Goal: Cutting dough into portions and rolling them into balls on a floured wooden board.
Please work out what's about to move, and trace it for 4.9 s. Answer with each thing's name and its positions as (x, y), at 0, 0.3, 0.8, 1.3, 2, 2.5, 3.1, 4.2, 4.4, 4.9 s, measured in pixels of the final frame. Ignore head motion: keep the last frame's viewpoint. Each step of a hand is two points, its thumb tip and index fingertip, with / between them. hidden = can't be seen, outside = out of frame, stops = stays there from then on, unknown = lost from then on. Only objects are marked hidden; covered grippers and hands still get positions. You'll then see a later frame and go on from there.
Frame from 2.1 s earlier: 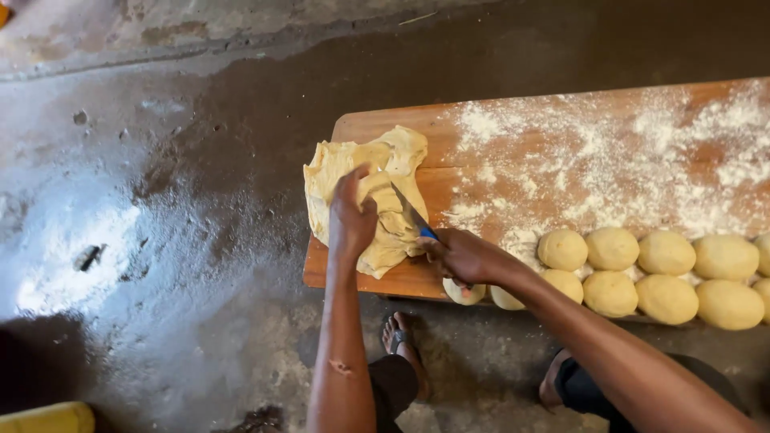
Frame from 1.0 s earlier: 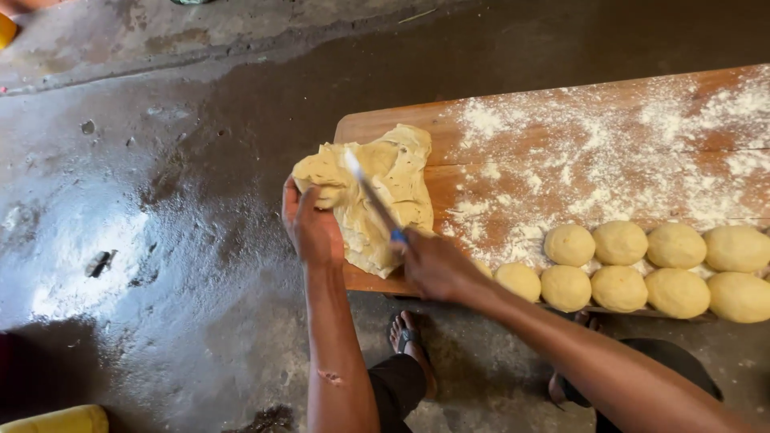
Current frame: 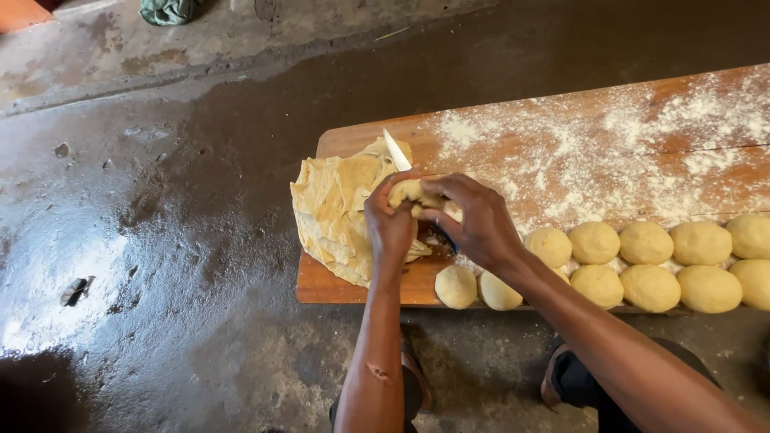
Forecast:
small dough ball: (411, 195) (426, 192) (427, 191) (464, 182) (519, 183) (527, 174) (527, 178) (366, 192) (386, 200) (440, 194)
left hand: (413, 202)/(421, 172) (429, 197)/(433, 148) (437, 193)/(432, 158) (469, 187)/(460, 161) (532, 185)/(525, 161) (525, 176)/(530, 143) (532, 187)/(530, 161) (369, 190)/(365, 172) (386, 199)/(395, 184) (448, 193)/(442, 181)
right hand: (424, 212)/(421, 189) (430, 212)/(431, 189) (446, 203)/(450, 192) (468, 191)/(473, 167) (522, 192)/(533, 167) (526, 191)/(538, 168) (529, 185)/(538, 167) (397, 266)/(391, 228) (425, 185)/(425, 187) (439, 197)/(450, 178)

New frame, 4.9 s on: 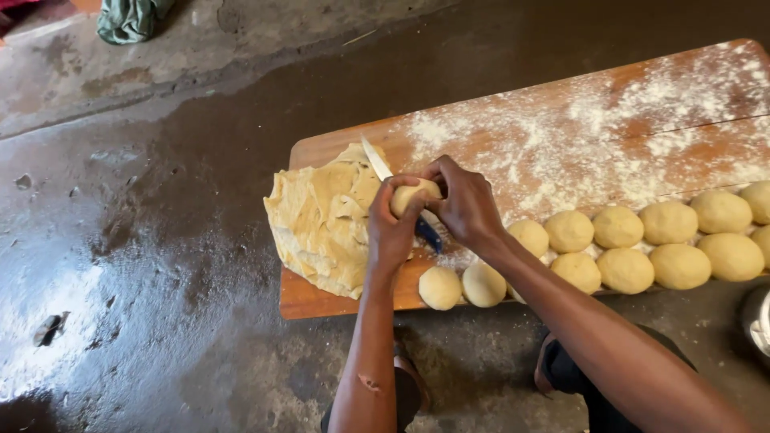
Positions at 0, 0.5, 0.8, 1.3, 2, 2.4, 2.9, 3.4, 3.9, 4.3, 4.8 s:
knife with blue handle: (385, 176) (385, 176) (385, 176) (385, 176) (385, 176) (385, 176) (385, 176) (402, 196) (483, 126) (499, 118) (481, 117)
small dough ball: (415, 196) (417, 185) (398, 196) (409, 194) (416, 184) (419, 173) (408, 191) (375, 201) (481, 239) stops
left hand: (422, 194)/(416, 182) (420, 186)/(419, 165) (402, 190)/(397, 175) (408, 189)/(407, 171) (422, 187)/(411, 161) (400, 168)/(399, 151) (382, 172)/(402, 164) (380, 197)/(360, 184) (489, 234)/(475, 220) (476, 230)/(462, 218) (467, 238)/(443, 205)
right hand: (415, 199)/(424, 179) (422, 192)/(430, 175) (421, 196)/(419, 188) (431, 197)/(430, 181) (430, 195)/(430, 169) (425, 185)/(433, 163) (410, 207)/(417, 175) (413, 194)/(414, 200) (502, 154)/(498, 141) (518, 152)/(513, 137) (483, 155)/(481, 139)

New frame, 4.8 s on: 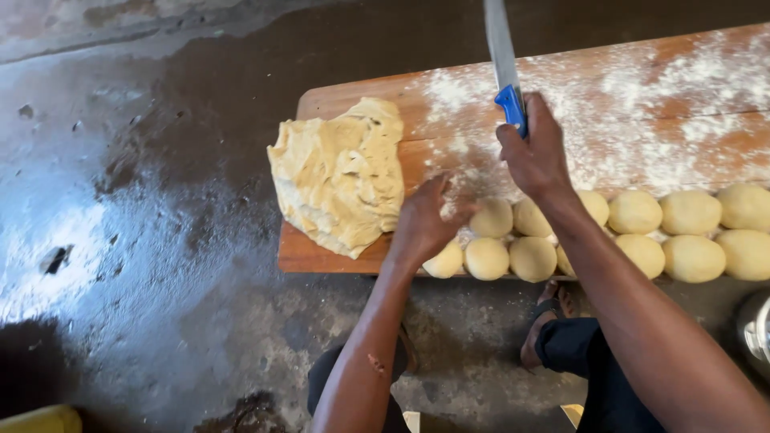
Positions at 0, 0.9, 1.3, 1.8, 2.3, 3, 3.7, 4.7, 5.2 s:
knife with blue handle: (508, 79) (373, 162) (348, 256) (361, 204) (321, 276) (427, 140) stops
small dough ball: hidden (351, 198) (318, 223) (345, 227) (249, 220) (372, 194) (388, 167) (385, 181) (375, 174)
left hand: (475, 210)/(454, 174) (359, 204)/(348, 184) (311, 220)/(300, 204) (357, 228)/(332, 202) (249, 225)/(224, 213) (366, 192)/(358, 159) (385, 171)/(381, 138) (379, 186)/(384, 146) (379, 178)/(378, 152)
right hand: (503, 124)/(504, 106) (388, 209)/(396, 205) (352, 300)/(370, 297) (370, 243)/(379, 251) (346, 320)/(346, 306) (376, 214)/(386, 174) (401, 177)/(399, 153) (393, 195)/(398, 168) (400, 191)/(400, 173)

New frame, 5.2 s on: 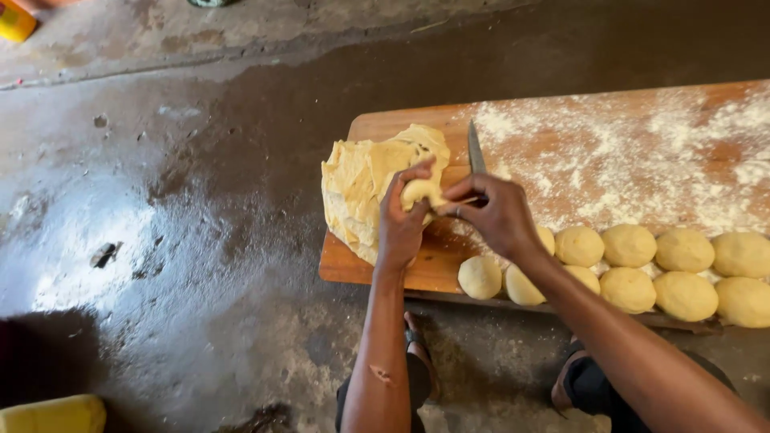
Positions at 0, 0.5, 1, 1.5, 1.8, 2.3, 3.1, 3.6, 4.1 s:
small dough ball: (422, 195) (423, 194) (432, 191) (443, 195) (428, 193) (369, 189) (432, 196) stops
left hand: (426, 199)/(428, 174) (427, 203)/(425, 178) (440, 192)/(425, 168) (457, 197)/(435, 176) (441, 196)/(434, 177) (371, 188)/(358, 170) (434, 203)/(439, 176) (433, 196)/(432, 177) (440, 193)/(434, 172)
right hand: (444, 213)/(446, 195) (450, 202)/(442, 195) (446, 202)/(447, 173) (447, 200)/(452, 184) (449, 200)/(447, 190) (426, 213)/(413, 184) (444, 208)/(445, 189) (444, 207)/(448, 180) (443, 193)/(450, 182)

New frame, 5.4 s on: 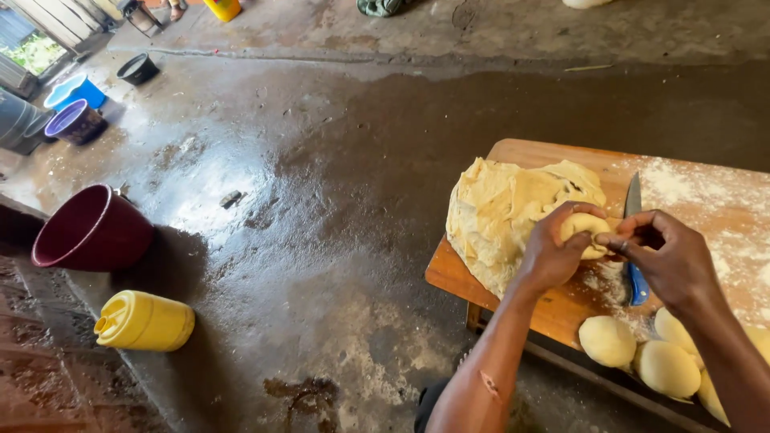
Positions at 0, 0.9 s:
small dough ball: (586, 233) (611, 230)
left hand: (584, 234)/(601, 216) (626, 232)/(624, 202)

